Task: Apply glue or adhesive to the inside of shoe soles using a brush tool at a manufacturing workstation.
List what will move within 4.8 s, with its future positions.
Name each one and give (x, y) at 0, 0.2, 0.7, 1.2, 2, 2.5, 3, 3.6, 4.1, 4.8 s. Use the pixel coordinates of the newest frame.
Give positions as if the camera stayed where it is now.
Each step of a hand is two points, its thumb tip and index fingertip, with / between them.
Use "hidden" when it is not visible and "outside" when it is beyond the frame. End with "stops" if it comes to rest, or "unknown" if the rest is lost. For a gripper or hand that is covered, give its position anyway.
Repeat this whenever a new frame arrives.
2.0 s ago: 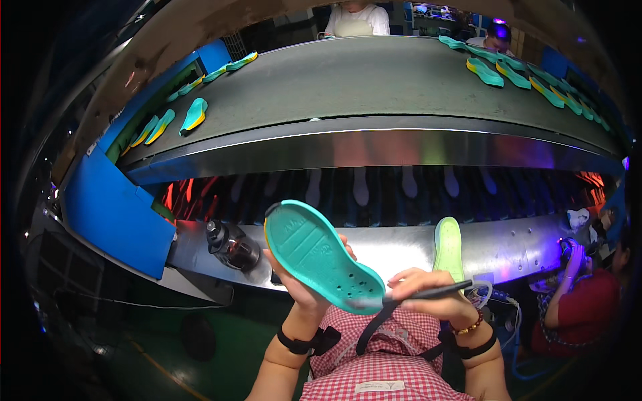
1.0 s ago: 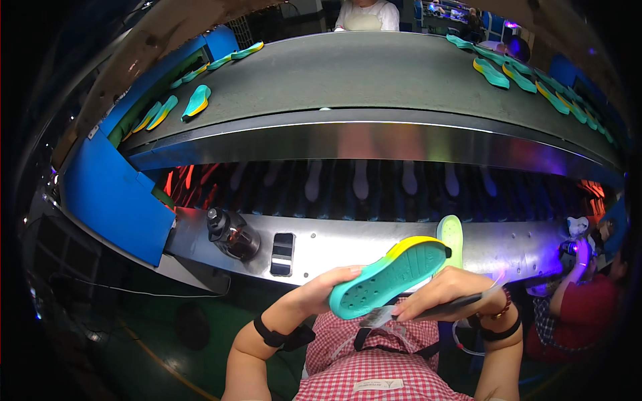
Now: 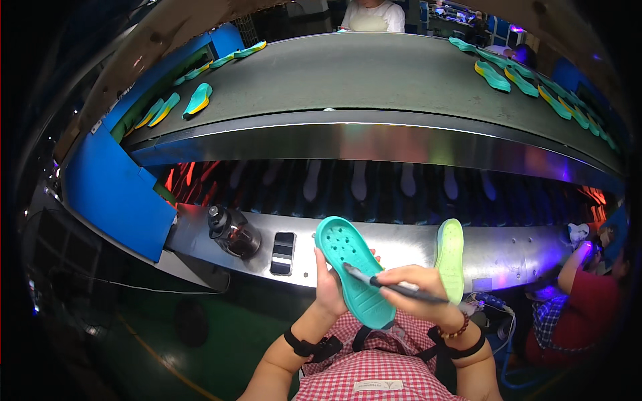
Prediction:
teal and yellow shoe sole: (354, 271) (341, 268) (340, 261) (351, 237) (363, 227) (405, 280) (393, 283) (409, 263) (401, 253) (389, 259)
black glue brush with tube: (395, 286) (398, 332) (404, 307) (404, 285) (406, 306) (427, 308) (442, 303) (415, 281) (420, 255) (408, 275)
left hand: (315, 249)/(365, 242) (297, 250)/(346, 237) (290, 250)/(343, 232) (310, 261)/(359, 235) (313, 245)/(359, 230) (374, 270)/(394, 270) (363, 274)/(379, 275) (376, 264)/(389, 255) (374, 262)/(381, 248) (354, 257)/(378, 253)
right hand: (386, 292)/(383, 279) (391, 336)/(385, 328) (395, 318)/(389, 304) (403, 289)/(396, 277) (396, 319)/(389, 307) (423, 319)/(408, 314) (441, 310)/(426, 306) (398, 287)/(394, 283) (402, 259)/(400, 261) (406, 279)/(398, 265)

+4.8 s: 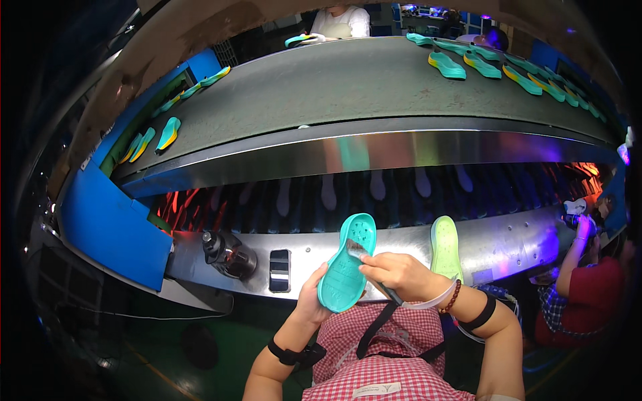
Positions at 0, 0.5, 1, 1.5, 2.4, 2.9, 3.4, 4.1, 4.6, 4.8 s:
teal and yellow shoe sole: (348, 263) (347, 260) (344, 260) (199, 118) (193, 117) stops
black glue brush with tube: (375, 277) (403, 254) (394, 276) (450, 255) (455, 260) (463, 256) stops
teal and yellow shoe sole: (481, 65) (481, 65) (481, 65) (481, 65) (481, 65) (481, 65) hidden hidden (381, 97) (354, 200)
left hand: (325, 264)/(350, 257) (317, 263)/(348, 256) (317, 266)/(342, 259) (190, 168)/(212, 149) (303, 144)/(299, 133) (303, 149)/(296, 138) (308, 150)/(302, 139) (308, 154)/(302, 141) (316, 148)/(309, 139) (309, 237)/(356, 210)
right hand: (379, 281)/(367, 268) (395, 258)/(388, 249) (398, 273)/(386, 270) (458, 255)/(448, 245) (463, 262)/(456, 261) (497, 174)/(493, 165) (441, 78)/(442, 65) (413, 78)/(411, 65) (392, 137)/(391, 119) (376, 282)/(372, 274)

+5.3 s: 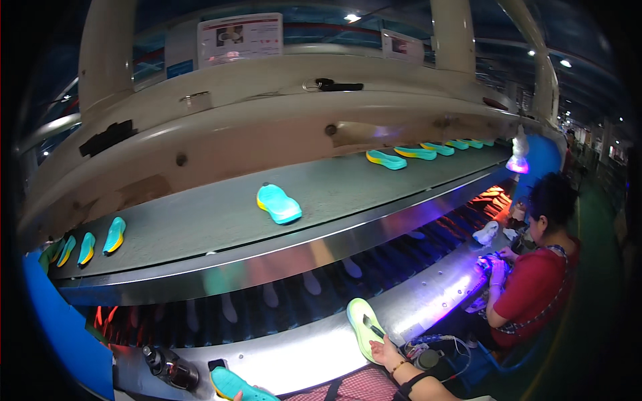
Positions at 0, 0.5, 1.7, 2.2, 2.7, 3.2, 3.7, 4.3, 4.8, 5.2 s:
black glue brush with tube: (379, 333) (373, 333) (307, 344) (287, 363) (301, 361) (311, 365) (325, 374) (326, 379) (344, 368) (347, 368)
teal and yellow shoe sole: hidden hidden (296, 369) (285, 363) (290, 369) (255, 366) (243, 367) (297, 347) (315, 371) (297, 370)
right hand: (384, 333)/(371, 342) (382, 336)/(372, 339) (309, 347)/(302, 339) (289, 367)/(282, 358) (302, 371)/(293, 363) (318, 373)/(307, 366) (334, 387)/(319, 380) (335, 390)/(321, 385) (359, 376)/(343, 378) (359, 374)/(346, 371)

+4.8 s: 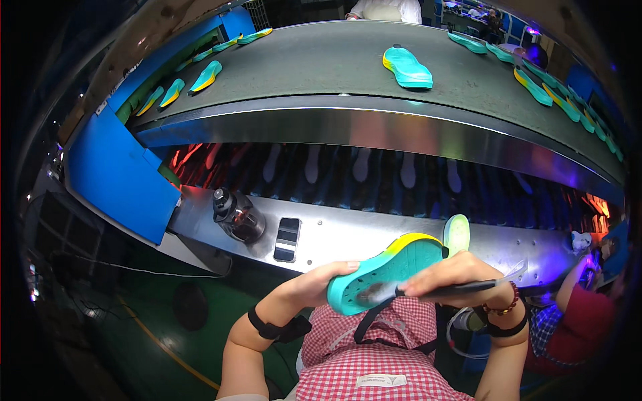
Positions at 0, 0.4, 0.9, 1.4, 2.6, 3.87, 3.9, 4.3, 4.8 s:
black glue brush with tube: (426, 291) (425, 291) (407, 280) (407, 319) (425, 296) (440, 292) (440, 286) (445, 260) (448, 290)
teal and yellow shoe sole: (386, 274) (371, 265) (363, 262) (355, 256) (379, 222) (422, 266) (426, 264) (411, 254) (404, 247)
left hand: (355, 263)/(380, 265) (333, 262)/(363, 258) (318, 242)/(376, 236) (306, 238)/(360, 227) (331, 239)/(374, 222) (388, 259)/(409, 252) (391, 257)/(413, 250) (383, 253)/(402, 245) (372, 244)/(387, 234)
right hand: (428, 307)/(413, 300) (426, 303)/(419, 292) (399, 285)/(398, 274) (396, 324)/(389, 311) (421, 303)/(414, 288) (440, 295)/(432, 285) (434, 292)/(426, 282) (440, 261)/(437, 255) (454, 292)/(443, 287)

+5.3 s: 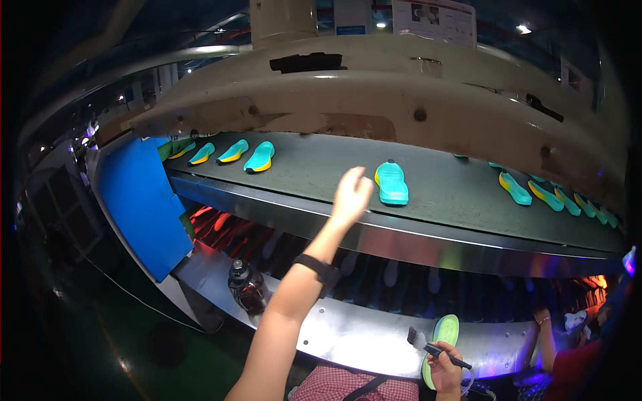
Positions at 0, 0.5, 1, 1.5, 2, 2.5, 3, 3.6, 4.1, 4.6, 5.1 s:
black glue brush with tube: (439, 352) (446, 352) (418, 352) (382, 361) (389, 377) (394, 378) (406, 367) (408, 392) (416, 384) (421, 389) outside
teal and yellow shoe sole: (391, 183) (372, 225) (365, 348) (362, 342) (368, 349) (345, 326) (353, 321) (396, 350) (385, 359) (355, 346) (350, 344)
left hand: (369, 180)/(361, 169) (343, 233)/(336, 220) (343, 330)/(375, 336) (337, 324)/(371, 328) (342, 323)/(382, 330) (299, 312)/(353, 310) (304, 306)/(360, 302) (365, 347)/(384, 352) (356, 347)/(377, 351) (323, 330)/(358, 324) (313, 322)/(361, 320)
right hand: (443, 353)/(441, 345) (444, 356)/(446, 347) (415, 353)/(415, 344) (376, 363)/(375, 355) (382, 384)/(375, 374) (388, 382)/(386, 373) (402, 372)/(398, 363) (403, 399)/(394, 389) (418, 390)/(409, 382) (411, 396)/(409, 384) outside/(382, 394)

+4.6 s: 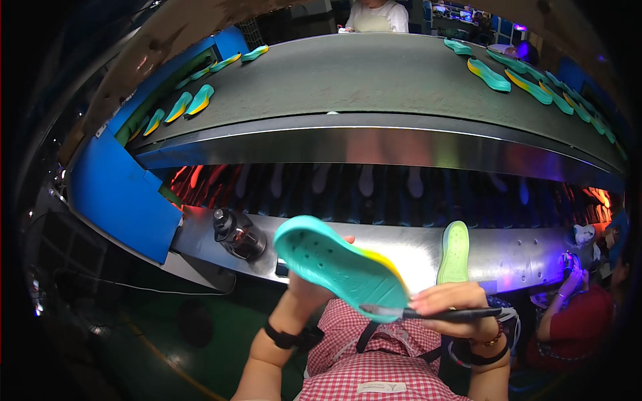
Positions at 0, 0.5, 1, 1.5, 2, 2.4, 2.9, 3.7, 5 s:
black glue brush with tube: (429, 314) (401, 333) (405, 305) (406, 302) (418, 299) (428, 310) (442, 320) (433, 280) (418, 283)
teal and yellow shoe sole: (343, 269) (343, 267) (340, 256) (363, 233) (372, 226) (400, 247) (403, 282) (417, 266) (393, 254)
left hand: (307, 257)/(346, 242) (300, 249)/(351, 237) (298, 246)/(347, 228) (319, 250)/(362, 228) (327, 243)/(368, 226) (351, 245)/(389, 240) (387, 272)/(403, 269) (396, 263)/(406, 255) (371, 255)/(391, 245)
right hand: (420, 323)/(415, 309) (394, 331)/(388, 323) (401, 312)/(396, 301) (404, 307)/(398, 294) (415, 301)/(408, 288) (420, 330)/(411, 322) (442, 318)/(423, 316) (420, 290)/(415, 284) (418, 295)/(409, 283)

